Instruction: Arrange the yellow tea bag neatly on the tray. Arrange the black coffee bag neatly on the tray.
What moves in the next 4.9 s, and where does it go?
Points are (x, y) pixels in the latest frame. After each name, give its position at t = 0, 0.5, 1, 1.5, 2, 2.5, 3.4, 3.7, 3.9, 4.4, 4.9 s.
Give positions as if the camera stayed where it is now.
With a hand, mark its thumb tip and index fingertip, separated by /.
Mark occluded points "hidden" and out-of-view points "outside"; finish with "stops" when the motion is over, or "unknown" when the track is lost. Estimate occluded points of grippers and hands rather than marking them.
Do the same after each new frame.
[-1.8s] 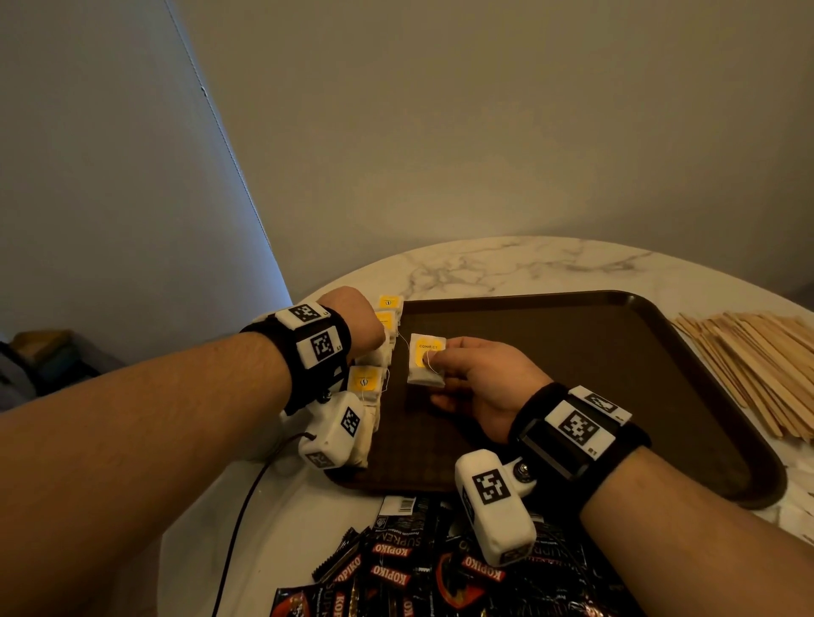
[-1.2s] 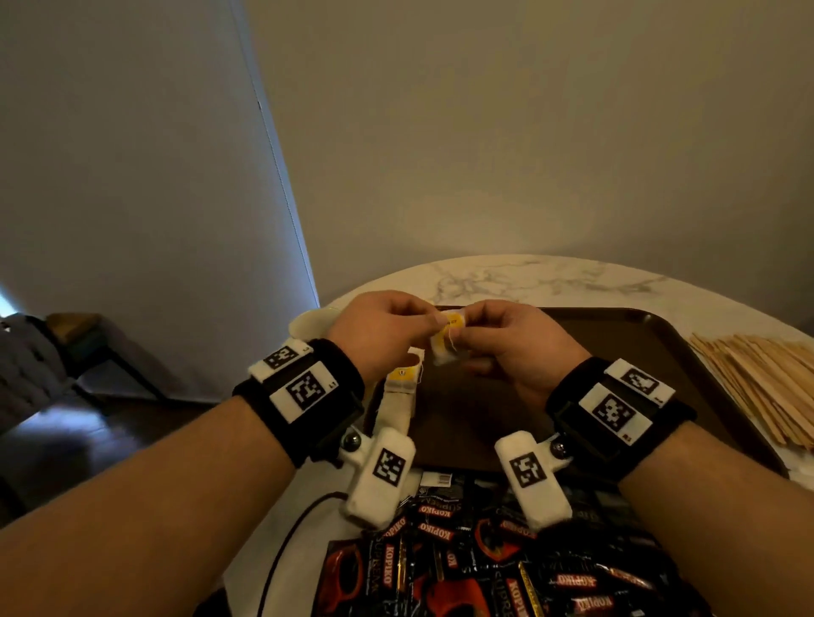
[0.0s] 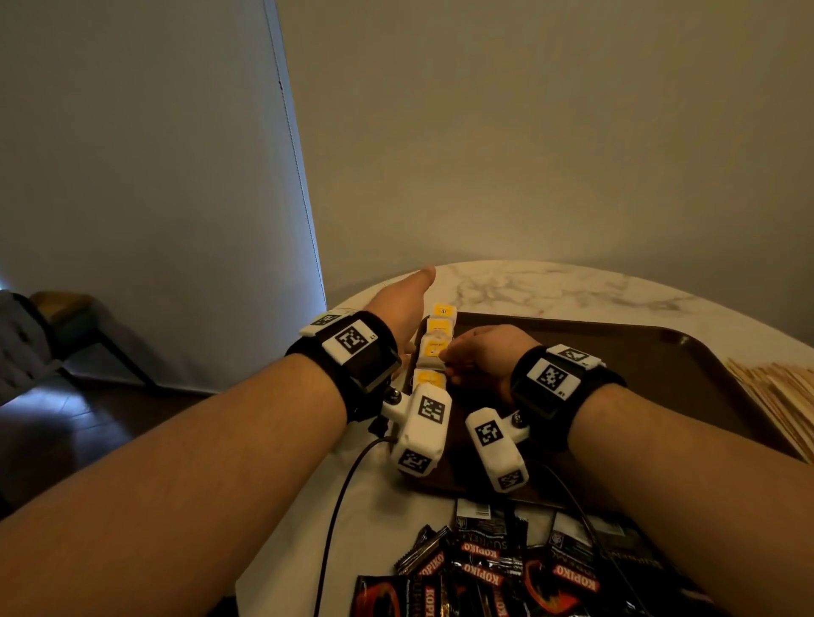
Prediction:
left hand: (431, 269)/(417, 300) (440, 271)/(436, 297) (445, 278)/(432, 302) (445, 297)/(438, 322) (446, 333)/(435, 356) (442, 346)/(439, 369) (440, 260)/(420, 284) (449, 251)/(423, 277) (448, 250)/(421, 275) (456, 264)/(456, 278) outside/(412, 525)
right hand: (445, 359)/(445, 357) (444, 348)/(439, 346) (457, 348)/(449, 353) (467, 358)/(458, 366) (462, 386)/(454, 398) (455, 398)/(446, 413) (470, 290)/(459, 317) (469, 283)/(462, 308) (461, 281)/(453, 307) (464, 320)/(464, 328) outside/(430, 550)

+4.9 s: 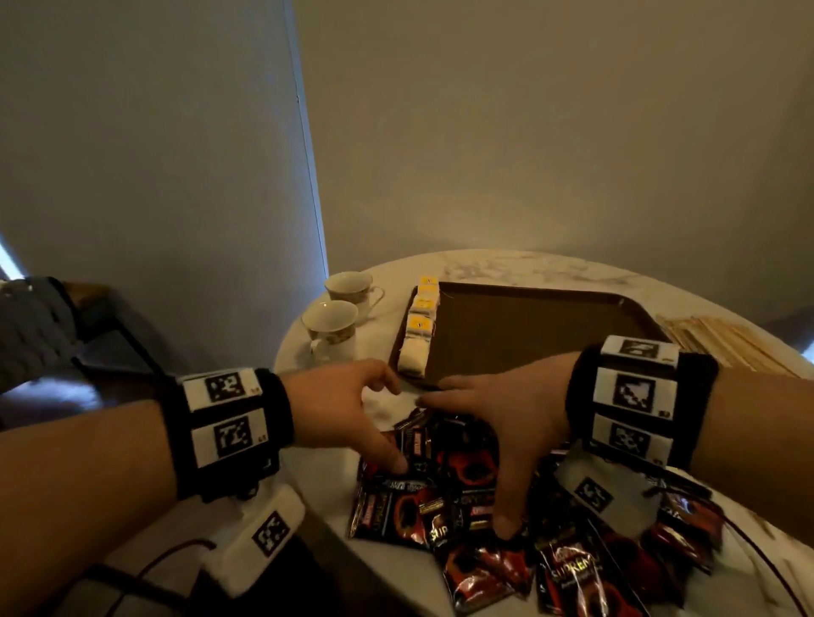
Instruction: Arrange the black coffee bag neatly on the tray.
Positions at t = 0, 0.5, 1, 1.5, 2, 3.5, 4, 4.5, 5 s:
bunch of black coffee sachets: (439, 464) (422, 432) (418, 440) (411, 428) (400, 407) (392, 347) (433, 284) (466, 304) (506, 282)
black and red coffee sachet: (579, 576) (579, 576) (579, 576) (579, 576) (579, 576) (579, 576) (580, 604) outside (456, 309)
left hand: (405, 467)/(405, 391) (411, 498)/(403, 397) (420, 489)/(401, 395) (406, 480)/(395, 403) (407, 443)/(376, 375) (381, 378)/(357, 327) unknown
right hand: (500, 515)/(418, 404) (448, 463)/(411, 373) (444, 519)/(409, 416) (422, 454)/(397, 396) (397, 433)/(381, 397) (395, 367)/(393, 345) (428, 313)/(431, 269) (464, 332)/(461, 288) (493, 301)/(493, 281)

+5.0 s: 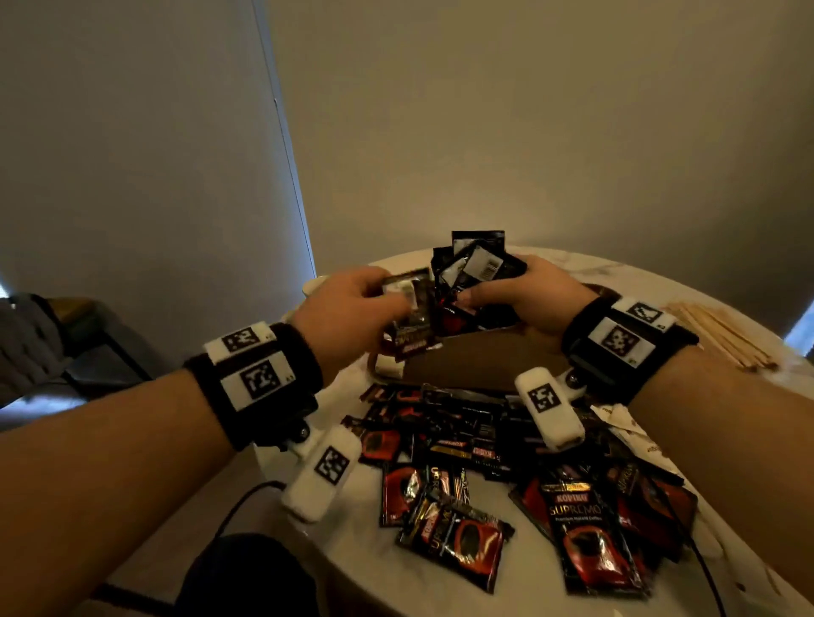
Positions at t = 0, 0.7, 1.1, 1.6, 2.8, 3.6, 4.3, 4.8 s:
bunch of black coffee sachets: (474, 280) (456, 280) (441, 276) (421, 275) (415, 270) (401, 270) (377, 265) (382, 268)
black and red coffee sachet: hidden hidden hidden (444, 269) (455, 259) (441, 257) (438, 281) (434, 282)
left hand: (407, 305)/(413, 301) (465, 265)/(471, 271) (450, 261)/(450, 265) (443, 276)/(448, 275) (445, 263)/(440, 269) (433, 273)/(429, 275) (398, 273)/(402, 263) (404, 274)/(407, 270)
right hand: (462, 299)/(463, 279) (439, 285)/(436, 274) (451, 275)/(446, 238) (451, 279)/(447, 243) (454, 278)/(449, 241) (452, 268)/(447, 263) (450, 291)/(452, 289) (447, 292)/(451, 294)

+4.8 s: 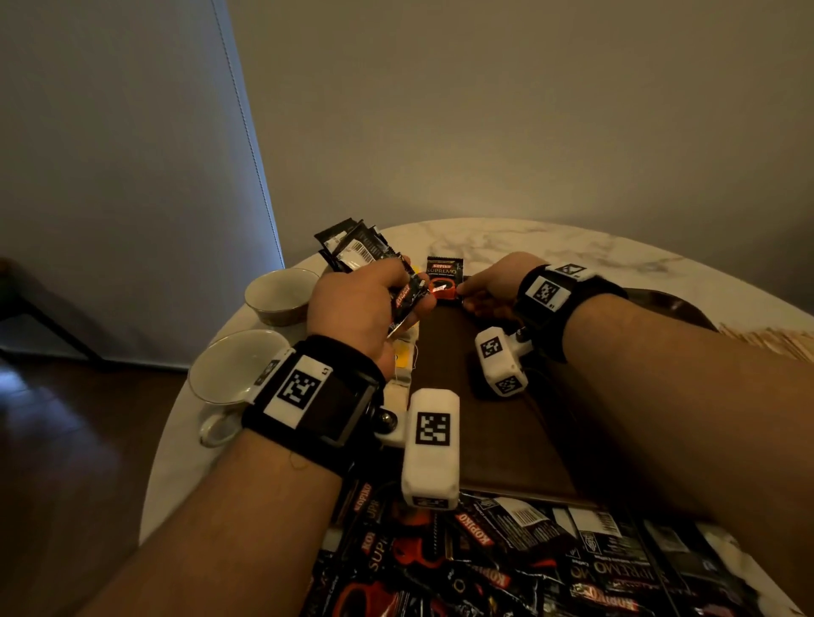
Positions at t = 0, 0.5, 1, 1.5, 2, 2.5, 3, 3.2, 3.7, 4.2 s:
bunch of black coffee sachets: (371, 270) (403, 286) (403, 282) (402, 278) (398, 275) (354, 255) (365, 257) (385, 267) (408, 273) (388, 264)
black and red coffee sachet: hidden (429, 270) (461, 242) (469, 280) (468, 275) (411, 241) (421, 247) (448, 258) (475, 279) (450, 253)
left hand: (406, 279)/(411, 273) (452, 285)/(441, 290) (436, 248)/(429, 268) (453, 289)/(439, 287) (448, 291)/(429, 280) (404, 260)/(382, 259) (412, 266)/(385, 265) (431, 272)/(409, 277) (453, 293)/(439, 282) (437, 269)/(410, 275)
right hand: (461, 296)/(466, 298) (463, 278)/(455, 289) (483, 270)/(476, 254) (495, 268)/(485, 252) (514, 237)/(492, 255) (475, 273)/(468, 273) (479, 266)/(471, 267) (477, 245)/(465, 258) (494, 247)/(478, 256) (471, 278)/(469, 269)

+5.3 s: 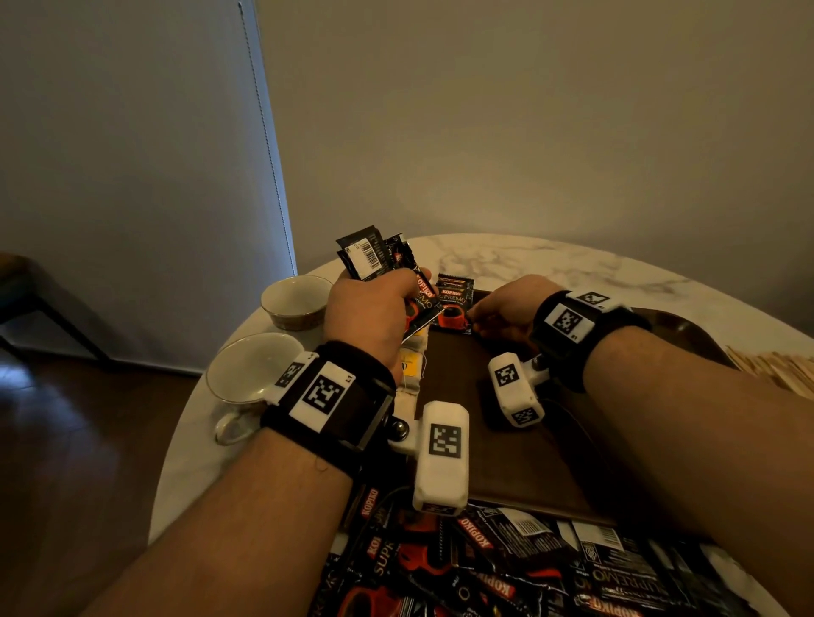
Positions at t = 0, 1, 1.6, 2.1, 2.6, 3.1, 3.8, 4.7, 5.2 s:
bunch of black coffee sachets: (388, 271) (446, 299) (421, 290) (391, 268) (386, 266) (402, 272) (447, 289) (392, 269) (391, 265)
black and red coffee sachet: hidden (560, 328) (523, 300) (483, 315) (455, 321) stops
black and red coffee sachet: hidden hidden hidden hidden hidden hidden (523, 306) (485, 312) (454, 332)
left hand: (411, 285)/(404, 268) (490, 326)/(483, 295) (461, 299)/(453, 298) (411, 283)/(406, 267) (405, 279)/(396, 262) (423, 284)/(413, 273) (495, 301)/(487, 287) (411, 275)/(407, 269) (411, 272)/(404, 266)
right hand: (472, 316)/(473, 316) (524, 283)/(517, 280) (495, 311)/(489, 302) (490, 322)/(488, 314) (476, 323)/(480, 325) (480, 312)/(479, 316) (534, 282)/(505, 283) (500, 320)/(498, 315) (473, 327)/(477, 331)

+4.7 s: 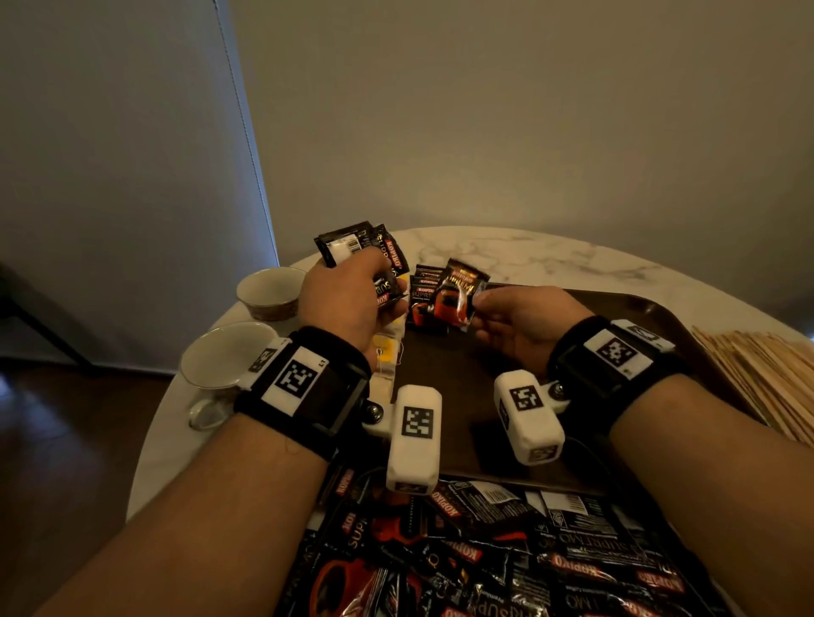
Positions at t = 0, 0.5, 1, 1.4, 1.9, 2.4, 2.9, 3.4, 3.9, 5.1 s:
bunch of black coffee sachets: (365, 256) (364, 253) (366, 253) (404, 273) (421, 281) (415, 282) (408, 275) (351, 256) (350, 253) (397, 275)
black and red coffee sachet: (455, 295) (428, 317) (425, 318) hidden hidden hidden hidden (419, 313) (419, 313) hidden
black and red coffee sachet: hidden hidden hidden (448, 271) (478, 290) (476, 306) (471, 290) (447, 320) (429, 330) hidden
left hand: (384, 261)/(380, 256) (383, 259)/(378, 254) (388, 259)/(382, 255) (439, 282)/(424, 267) (447, 288)/(441, 282) (466, 294)/(458, 291) (458, 296)/(453, 283) (388, 255)/(387, 261) (388, 255)/(387, 262) (433, 276)/(426, 275)
right hand: (474, 305)/(472, 300) (449, 314)/(453, 317) (446, 308)/(452, 317) (478, 248)/(466, 274) (500, 291)/(500, 281) (501, 296)/(498, 273) (499, 272)/(479, 276) (462, 322)/(464, 312) (447, 325)/(453, 327) (481, 311)/(469, 298)

